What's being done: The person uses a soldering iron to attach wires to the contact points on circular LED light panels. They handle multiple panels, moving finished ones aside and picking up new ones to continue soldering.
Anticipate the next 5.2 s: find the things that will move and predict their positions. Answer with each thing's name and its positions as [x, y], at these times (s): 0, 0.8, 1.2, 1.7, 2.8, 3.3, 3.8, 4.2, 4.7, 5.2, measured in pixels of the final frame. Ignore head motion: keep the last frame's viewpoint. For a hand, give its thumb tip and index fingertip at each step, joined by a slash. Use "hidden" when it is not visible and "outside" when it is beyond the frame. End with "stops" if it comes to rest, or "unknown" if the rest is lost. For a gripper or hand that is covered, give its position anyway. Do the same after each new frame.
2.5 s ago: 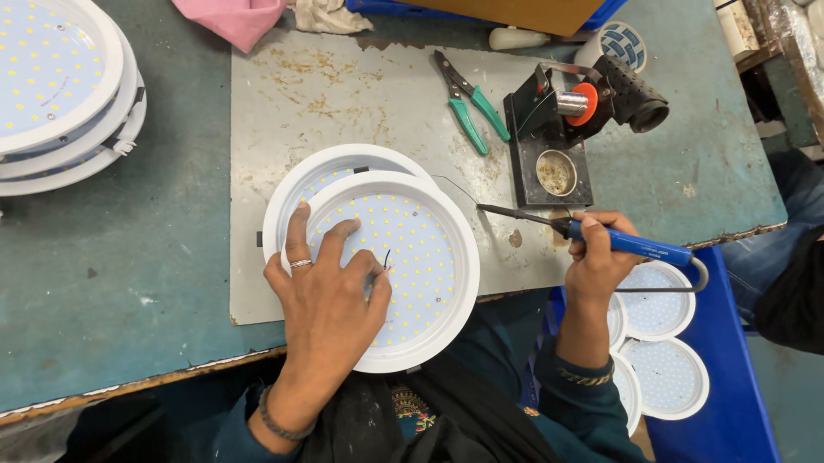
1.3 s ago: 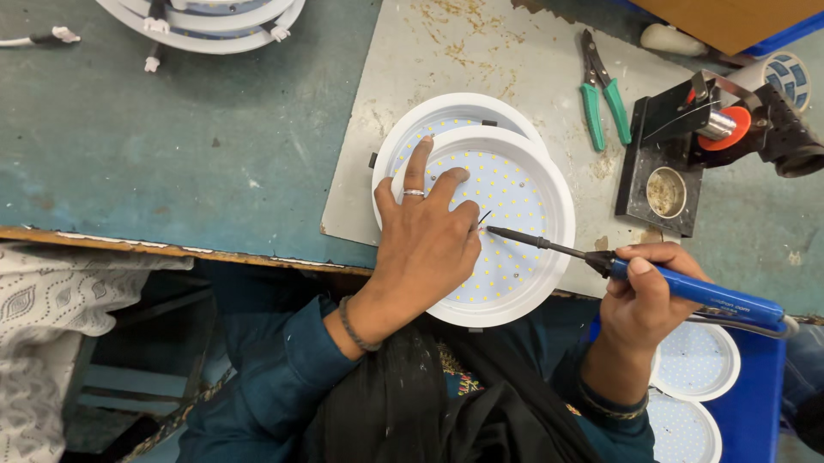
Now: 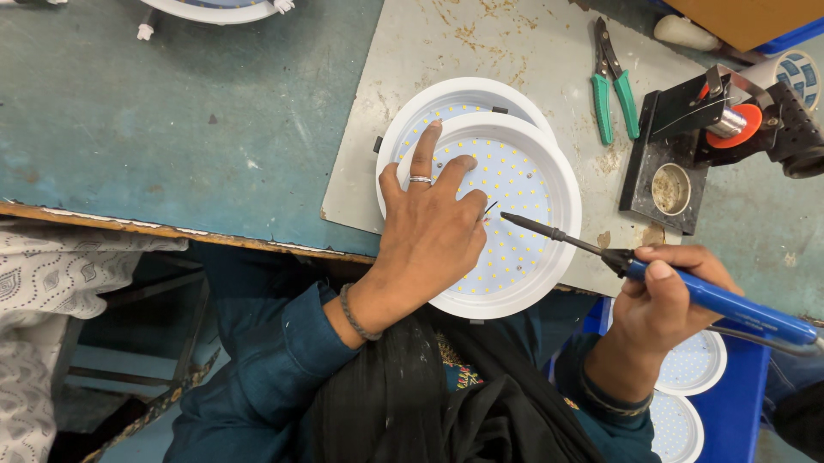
blue soldering iron: [650, 273] [630, 267] [644, 272] [638, 263] [643, 211] [607, 224] [594, 242] [607, 250] [687, 268] [671, 274]
round white LED panel: [485, 216] [484, 216] [484, 215] [484, 215] [497, 167] [513, 186] [519, 177] stops
left hand: [477, 224]/[473, 213] [478, 221]/[473, 212] [477, 223]/[474, 211] [475, 217]/[475, 209] [514, 72]/[534, 42] [499, 200]/[519, 188] [509, 200]/[505, 193] [504, 191]/[497, 190] [508, 189]/[508, 182] [515, 185]/[504, 183]
right hand: [665, 264]/[655, 260] [644, 259]/[633, 258] [661, 263]/[648, 261] [653, 258]/[641, 256] [570, 226]/[646, 195] [556, 243]/[605, 222] [539, 255]/[583, 250] [542, 257]/[605, 252] [676, 274]/[703, 250] [681, 273]/[670, 256]

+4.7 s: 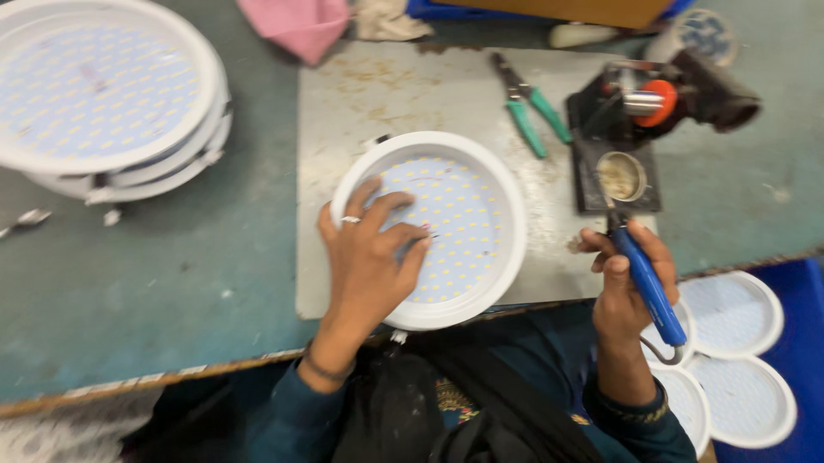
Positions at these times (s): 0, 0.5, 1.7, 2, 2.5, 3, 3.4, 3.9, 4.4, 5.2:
blue soldering iron: [627, 247] [632, 255] [673, 256] [661, 260] [651, 267] [573, 262] [579, 260] [579, 260] [566, 259] [584, 261]
left hand: [426, 244]/[423, 239] [431, 239]/[422, 241] [420, 245]/[415, 249] [418, 244]/[412, 250] stops
right hand: [617, 256]/[635, 224] [639, 250]/[624, 238] [700, 259]/[668, 252] [681, 259]/[673, 247] [674, 266]/[655, 250] [584, 259]/[567, 248] [592, 258]/[573, 246] [592, 256]/[573, 245] [575, 252]/[559, 245] [597, 258]/[578, 246]

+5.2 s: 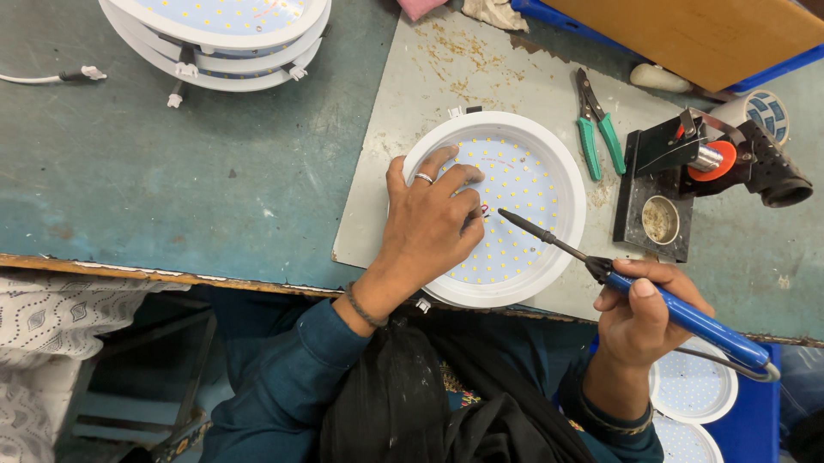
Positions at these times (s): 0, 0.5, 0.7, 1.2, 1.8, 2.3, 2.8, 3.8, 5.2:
blue soldering iron: [630, 286] [649, 268] [642, 273] [654, 270] [573, 286] [552, 267] [547, 265] [540, 265] [536, 266]
round white LED panel: [492, 208] [485, 201] [478, 208] outside hidden hidden hidden hidden hidden
round white LED panel: hidden hidden [474, 232] [474, 232] [474, 232] [481, 239] [465, 286] [456, 281] [454, 283]
left hand: [475, 216]/[468, 219] [451, 181]/[449, 157] [435, 144]/[419, 123] outside [458, 130]/[458, 114] [441, 210]/[463, 195] [390, 259]/[394, 220] [436, 296]/[432, 289] [440, 301]/[436, 299]
right hand: [647, 287]/[625, 271] [676, 295]/[657, 252] [668, 303]/[648, 265] [667, 305]/[656, 275] [561, 299]/[576, 265] [497, 292]/[550, 252] [494, 296]/[546, 260] [498, 291]/[538, 256] [496, 291]/[534, 259]

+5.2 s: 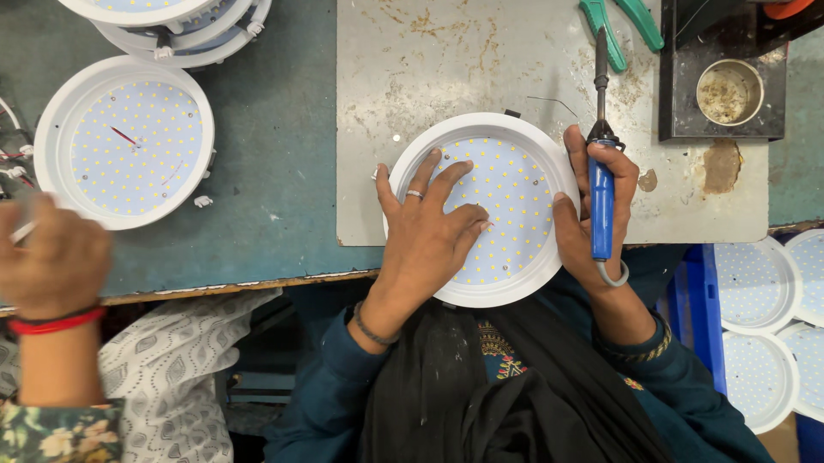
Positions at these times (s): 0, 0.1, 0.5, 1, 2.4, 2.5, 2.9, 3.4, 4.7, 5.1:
blue soldering iron: [601, 158] [601, 160] [605, 157] [607, 158] [657, 254] [655, 255] [637, 250] [648, 251] [754, 166] [746, 159]
left hand: [485, 227]/[481, 225] [482, 226]/[480, 223] [485, 226]/[482, 224] [481, 221]/[471, 222] [470, 222]/[465, 221] [471, 222]/[464, 222] [469, 223]/[465, 223] [471, 222]/[464, 221] [480, 217]/[476, 214] [482, 219]/[477, 215]
right hand: [559, 198]/[590, 152] [559, 199]/[590, 154] [563, 198]/[596, 152] [567, 198]/[599, 151] [661, 245]/[645, 241] [660, 245]/[647, 240] [637, 238]/[625, 238] [654, 239]/[642, 237] [769, 150]/[754, 145] [755, 144]/[742, 138]

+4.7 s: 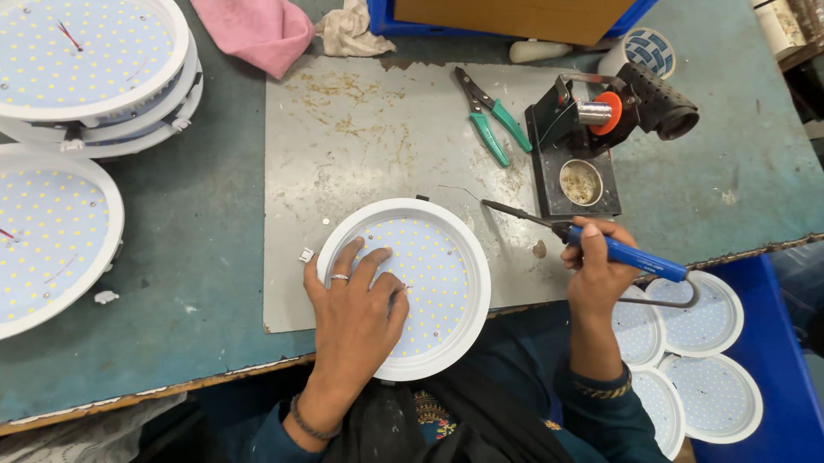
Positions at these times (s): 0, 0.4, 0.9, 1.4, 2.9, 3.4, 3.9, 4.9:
blue soldering iron: [586, 238] [580, 233] [595, 227] [614, 232] [455, 270] [492, 256] [537, 256] [503, 285]
round white LED panel: [403, 288] [406, 290] [409, 292] [355, 270] [383, 274] [386, 271] [383, 272] [379, 274]
left hand: [399, 292]/[396, 291] [402, 294]/[397, 291] [387, 374]/[378, 356] [272, 271]/[246, 226] [374, 286]/[370, 286] [379, 290]/[376, 285] [377, 284]/[372, 284] [371, 287]/[369, 286]
right hand: [592, 227]/[582, 224] [583, 223]/[575, 219] [601, 215]/[590, 214] [635, 223]/[620, 215] [444, 297]/[445, 264] [495, 285]/[496, 239] [554, 290]/[547, 233] [503, 277]/[494, 270]

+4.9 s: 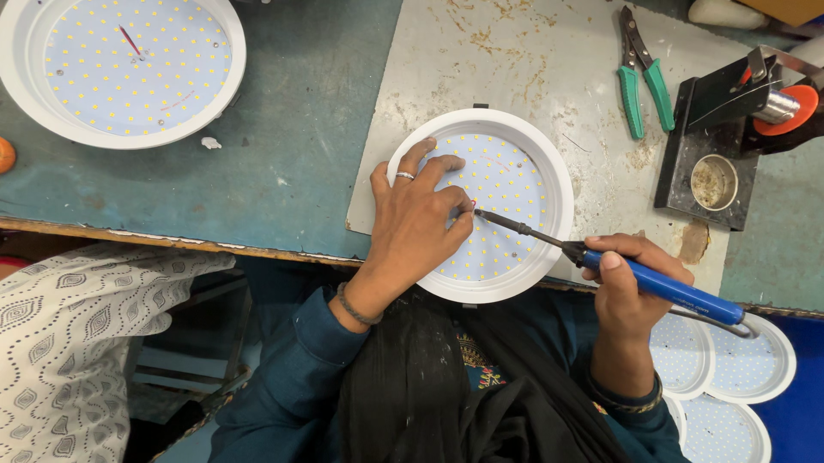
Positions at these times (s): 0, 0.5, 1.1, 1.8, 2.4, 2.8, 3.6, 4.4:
blue soldering iron: [605, 261] [621, 266] [612, 260] [610, 257] [627, 257] [644, 254] [662, 227] [646, 213]
round white LED panel: [478, 206] [480, 206] [482, 206] [481, 206] [480, 205] [478, 203] [474, 206] outside
left hand: [465, 216]/[463, 214] [466, 216]/[464, 215] [466, 217]/[465, 214] [466, 215]/[466, 213] [466, 215]/[465, 212] [463, 215]/[464, 211] [416, 149]/[409, 123] outside
right hand: [612, 253]/[598, 243] [632, 256]/[614, 248] [617, 249]/[605, 240] [620, 247]/[603, 240] [642, 247]/[623, 240] [673, 255]/[655, 239] [685, 249]/[669, 212] [654, 242]/[650, 218]

